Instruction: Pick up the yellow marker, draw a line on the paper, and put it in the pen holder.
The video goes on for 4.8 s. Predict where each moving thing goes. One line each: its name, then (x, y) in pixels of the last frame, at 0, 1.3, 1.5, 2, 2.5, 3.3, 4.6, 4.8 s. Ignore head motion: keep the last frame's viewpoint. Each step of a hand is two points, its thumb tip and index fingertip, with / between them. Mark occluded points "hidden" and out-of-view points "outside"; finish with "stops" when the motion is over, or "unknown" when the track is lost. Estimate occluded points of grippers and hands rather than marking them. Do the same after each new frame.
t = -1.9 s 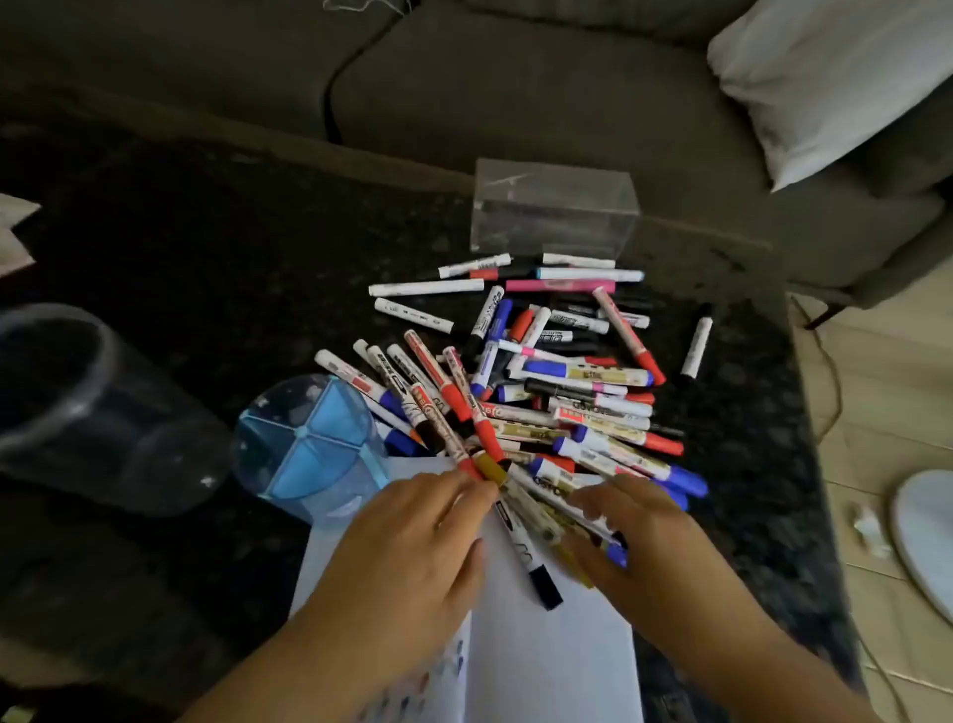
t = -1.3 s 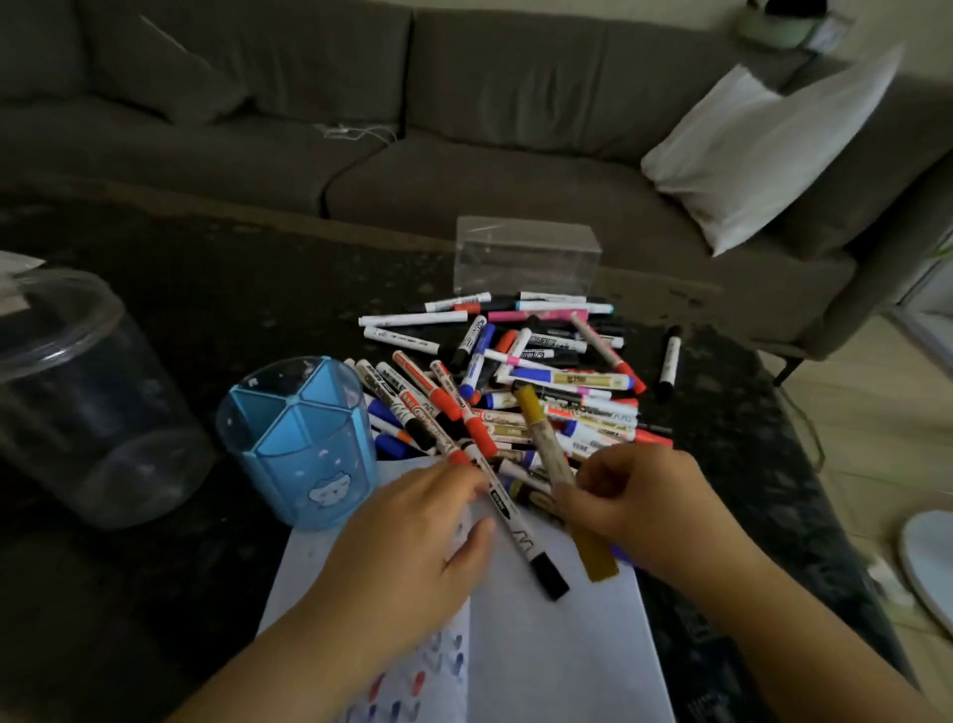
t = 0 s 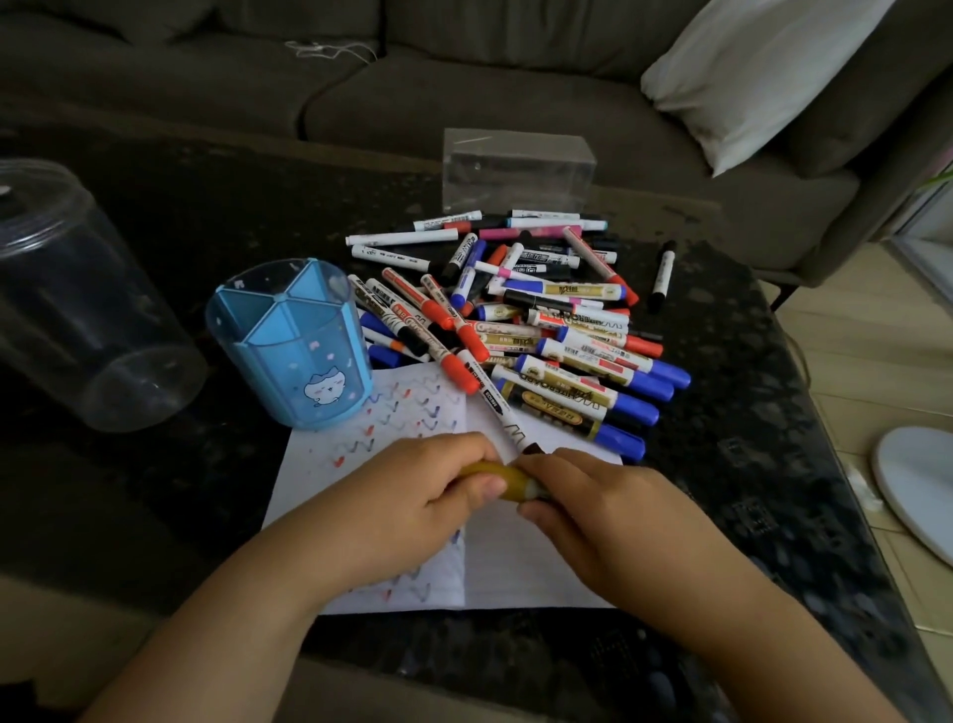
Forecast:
yellow marker: (533, 486) (619, 565) (599, 569) (544, 480) (570, 420) (552, 380) (546, 363) (567, 358)
yellow marker cap: (491, 479) (405, 417) (428, 448) (442, 382) (469, 352) (463, 416) (445, 410) (445, 408)
left hand: (509, 474)/(512, 488) (437, 417)/(443, 430) (457, 469)/(447, 458) (467, 396)/(458, 379) (488, 359)/(480, 343) (477, 419)/(471, 388) (463, 405)/(453, 386) (463, 406)/(455, 389)
right hand: (518, 507)/(507, 475) (597, 547)/(580, 613) (568, 490)/(551, 448) (511, 469)/(495, 421) (569, 418)/(543, 372) (494, 361)/(485, 355) (496, 354)/(513, 375) (511, 339)/(517, 365)

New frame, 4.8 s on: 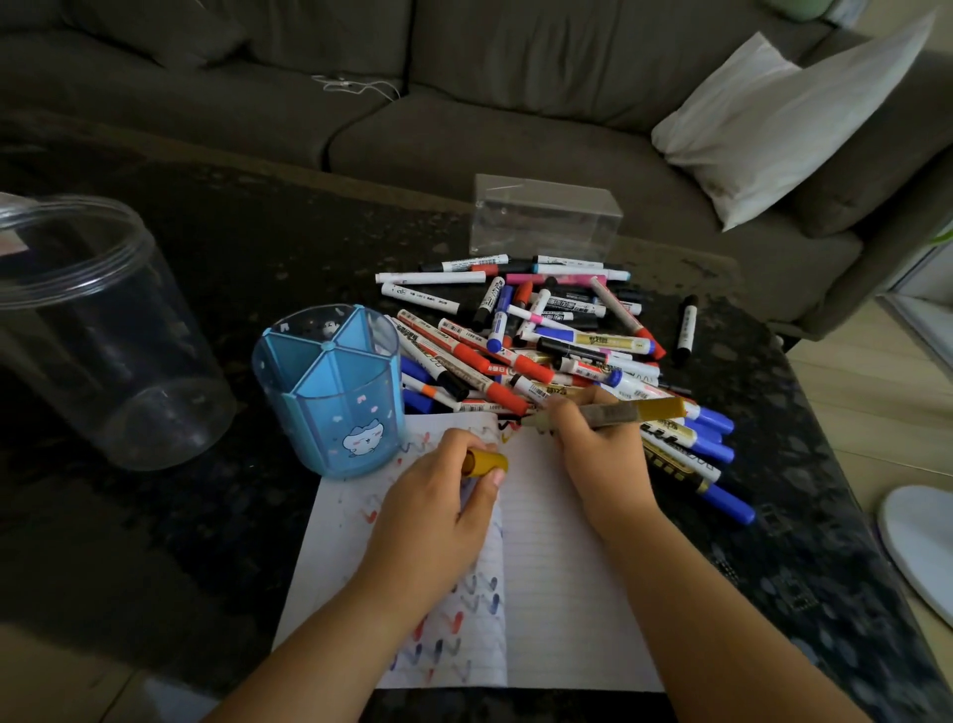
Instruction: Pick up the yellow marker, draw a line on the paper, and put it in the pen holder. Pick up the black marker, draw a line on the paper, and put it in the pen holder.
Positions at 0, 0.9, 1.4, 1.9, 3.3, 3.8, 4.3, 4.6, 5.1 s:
yellow marker: (603, 414) (777, 539) (776, 565) (510, 486) (330, 390) stops
yellow marker cap: (484, 464) (549, 536) (614, 608) (426, 512) (309, 360) stops
black marker with white barrel: (559, 419) (559, 419) (559, 419) (559, 419) (559, 419) (568, 428) (656, 564) outside (599, 595)
black marker cap: hidden hidden hidden hidden hidden hidden (651, 449) (641, 582) (551, 528)
left hand: (506, 464)/(495, 445) (561, 572)/(565, 512) (659, 657)/(642, 616) (452, 526)/(450, 517) (397, 474)/(404, 431) (491, 477)/(496, 440) (550, 491)/(571, 476) (623, 562)/(716, 581) (542, 488)/(584, 506)
right hand: (549, 393)/(554, 419) (703, 488)/(750, 563) (701, 513)/(776, 605) (557, 513)/(545, 549) (520, 428)/(519, 391) (601, 448)/(607, 439) (644, 488)/(602, 490) (658, 611)/(590, 686) (577, 601)/(573, 654)

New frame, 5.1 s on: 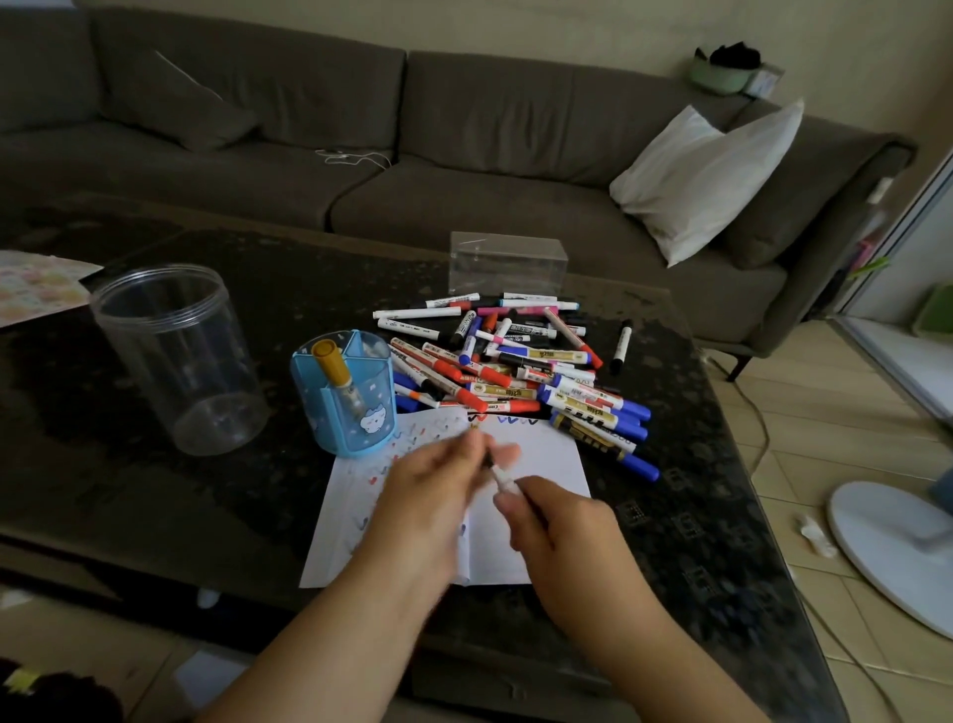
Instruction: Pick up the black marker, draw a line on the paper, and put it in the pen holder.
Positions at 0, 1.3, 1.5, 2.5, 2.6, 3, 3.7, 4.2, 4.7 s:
black marker with white barrel: (514, 492) (540, 412) (539, 412) (564, 404) (571, 401) (599, 413) (584, 410) (410, 435) (418, 316)
black marker cap: (482, 452) (471, 454) (470, 452) (447, 427) (443, 418) (448, 422) (462, 452) (366, 441) (446, 286)
left hand: (476, 427)/(503, 438) (476, 459)/(478, 448) (475, 459)/(478, 445) (456, 428)/(461, 418) (447, 419)/(456, 406) (449, 426)/(464, 406) (480, 440)/(509, 440) (384, 430)/(389, 420) (338, 413)/(331, 350)
right hand: (496, 489)/(497, 526) (496, 406)/(509, 419) (493, 404)/(507, 419) (513, 391)/(518, 406) (516, 389)/(525, 403) (522, 390)/(539, 428) (498, 393)/(531, 439) (423, 432)/(398, 398) (417, 313)/(415, 304)

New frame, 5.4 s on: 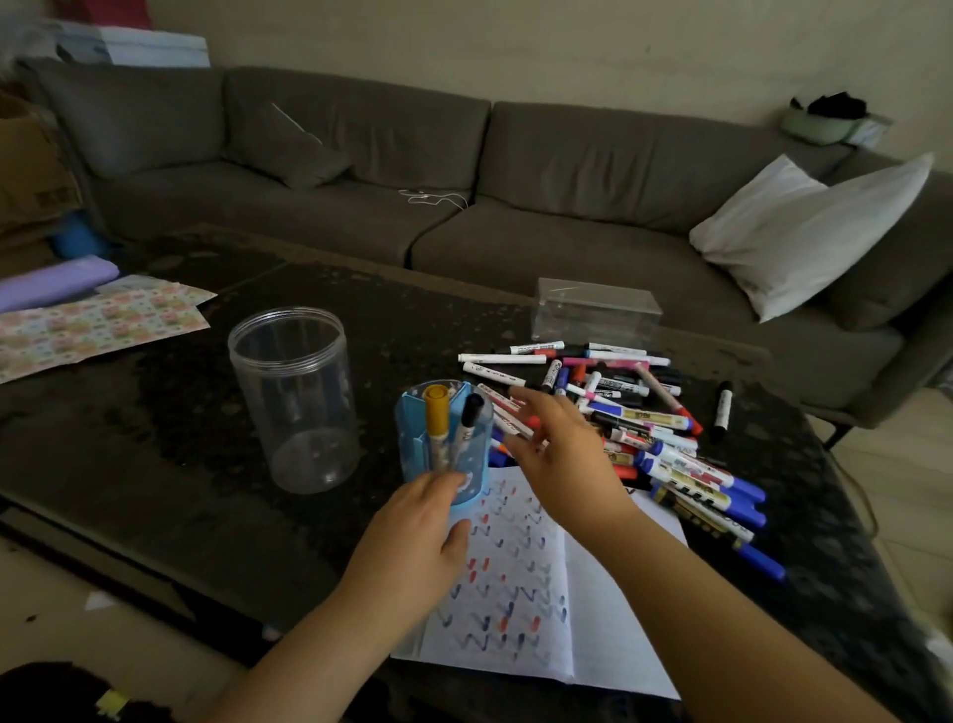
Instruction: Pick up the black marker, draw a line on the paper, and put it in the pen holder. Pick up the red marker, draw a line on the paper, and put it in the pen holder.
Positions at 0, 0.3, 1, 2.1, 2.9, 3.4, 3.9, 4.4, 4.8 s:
red marker with white barrel: (545, 443) (545, 443) (611, 444) (756, 722) (639, 557) (682, 558) (663, 487) (656, 495) (648, 497)
red marker cap: (569, 461) (569, 461) (630, 418) (725, 619) (615, 470) (574, 499) (577, 514) stops
left hand: (479, 503)/(476, 445) (515, 508)/(515, 461) (533, 508)/(537, 476) (701, 583)/(749, 601) (609, 450)/(632, 481) (594, 505)/(596, 499) (588, 512)/(579, 504) (573, 505)/(569, 501) (574, 506)/(572, 501)
right hand: (506, 430)/(506, 381) (582, 480)/(588, 456) (609, 425)/(611, 422) (717, 634)/(681, 706) (609, 509)/(596, 559) (657, 500)/(649, 476) (634, 455)/(608, 474) (612, 475)/(621, 494) (606, 483)/(620, 500)

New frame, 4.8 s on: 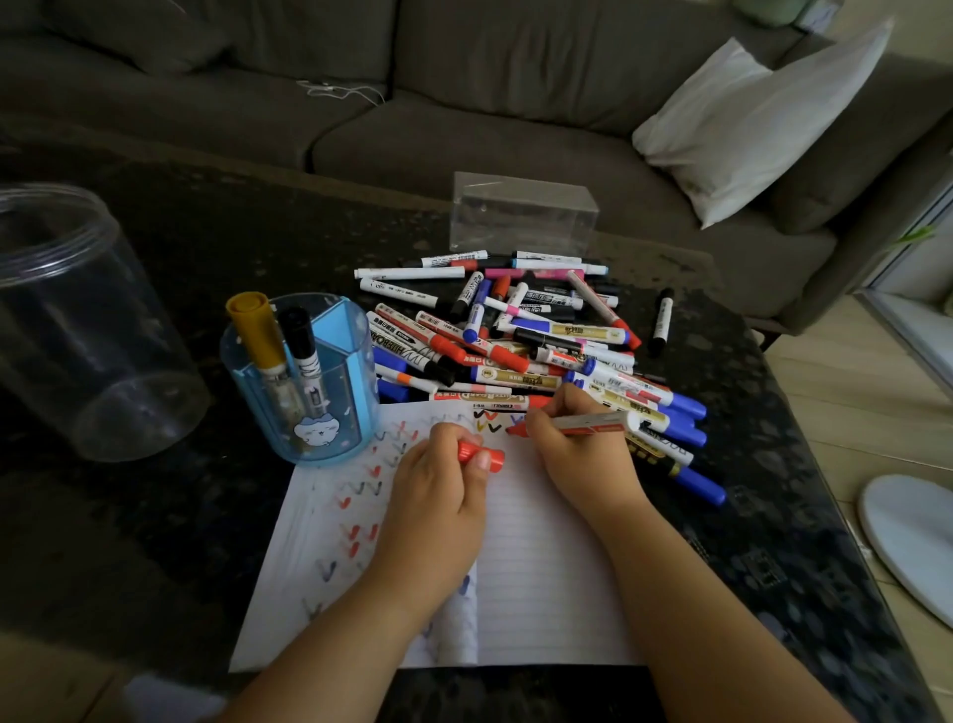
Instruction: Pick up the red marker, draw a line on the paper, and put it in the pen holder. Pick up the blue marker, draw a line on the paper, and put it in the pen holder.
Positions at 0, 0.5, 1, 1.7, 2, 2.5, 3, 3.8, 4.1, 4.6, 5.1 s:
red marker with white barrel: (575, 425) (606, 417) (765, 467) (901, 637) (650, 520) (434, 421) (315, 294) (306, 370) stops
red marker cap: (479, 455) (478, 453) (490, 442) (654, 699) (515, 552) (412, 403) (348, 243) (287, 328) stops
blue marker with black and gold barrel: (663, 464) (663, 464) (663, 464) (663, 464) (663, 464) (663, 464) (663, 464) (663, 464) (658, 451) (746, 468) outside
blue marker cap: (701, 486) (701, 486) (701, 486) (701, 486) (701, 486) (701, 486) (701, 486) (701, 486) (696, 480) (716, 430) (579, 482)
left hand: (482, 445)/(481, 439) (482, 441)/(482, 441) (488, 452)/(497, 430) (664, 657)/(677, 696) (545, 532)/(552, 543) (354, 437)/(356, 373) (289, 423)/(292, 337) (459, 475)/(466, 422) (536, 489)/(540, 440) (548, 488)/(553, 452) (602, 480)/(636, 490)
right hand: (526, 412)/(543, 431) (555, 396)/(557, 417) (678, 411)/(694, 471) (712, 518)/(836, 664) (641, 483)/(588, 557) (405, 438)/(394, 405) (313, 281)/(320, 261) (602, 439)/(599, 406) (682, 469)/(697, 453) (684, 451)/(710, 436) (617, 505)/(539, 568)

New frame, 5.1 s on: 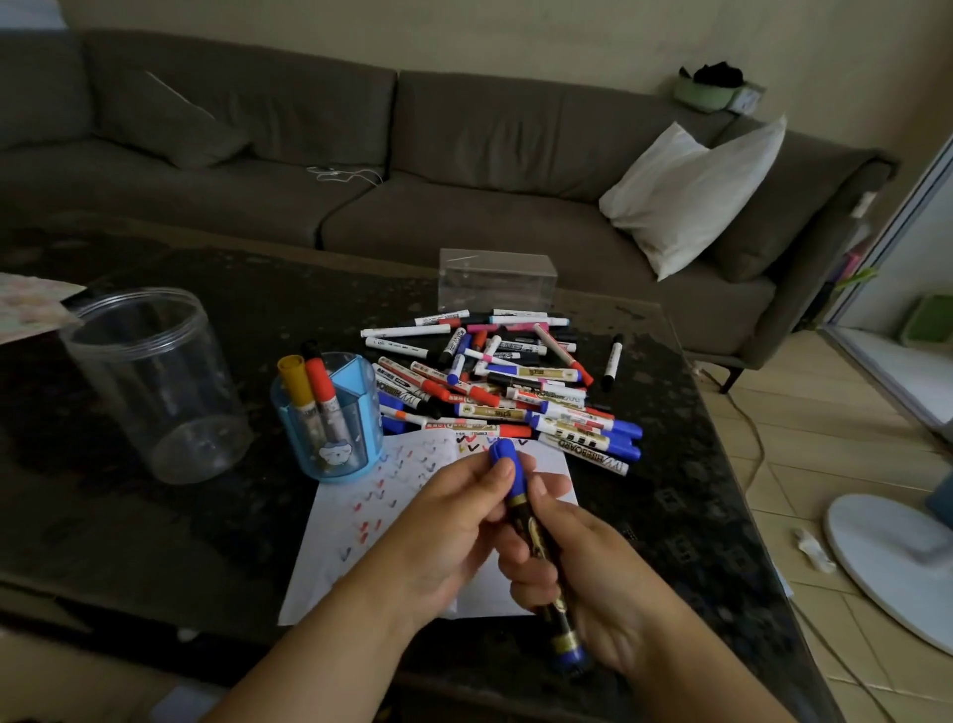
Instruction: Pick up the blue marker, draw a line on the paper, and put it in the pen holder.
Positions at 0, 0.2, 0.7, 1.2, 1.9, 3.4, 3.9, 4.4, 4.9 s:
blue marker with black and gold barrel: (538, 555) (527, 555) (540, 524) (552, 436) (537, 434) (655, 445) (677, 507) (460, 492) (380, 381)
blue marker cap: (508, 467) (493, 462) (440, 449) (465, 469) (468, 483) (486, 465) (553, 528) (413, 499) (414, 347)
left hand: (517, 462)/(545, 471) (503, 457)/(527, 469) (457, 450)/(460, 450) (481, 471)/(474, 460) (485, 488)/(472, 483) (518, 465)/(522, 443) (565, 537)/(563, 522) (444, 483)/(438, 491) (302, 448)/(303, 395)
right hand: (525, 475)/(481, 517) (503, 482)/(482, 524) (530, 493)/(521, 462) (527, 415)/(509, 425) (505, 425)/(515, 440) (571, 416)/(593, 452) (568, 449)/(606, 506) (498, 483)/(508, 490) (400, 375)/(407, 360)

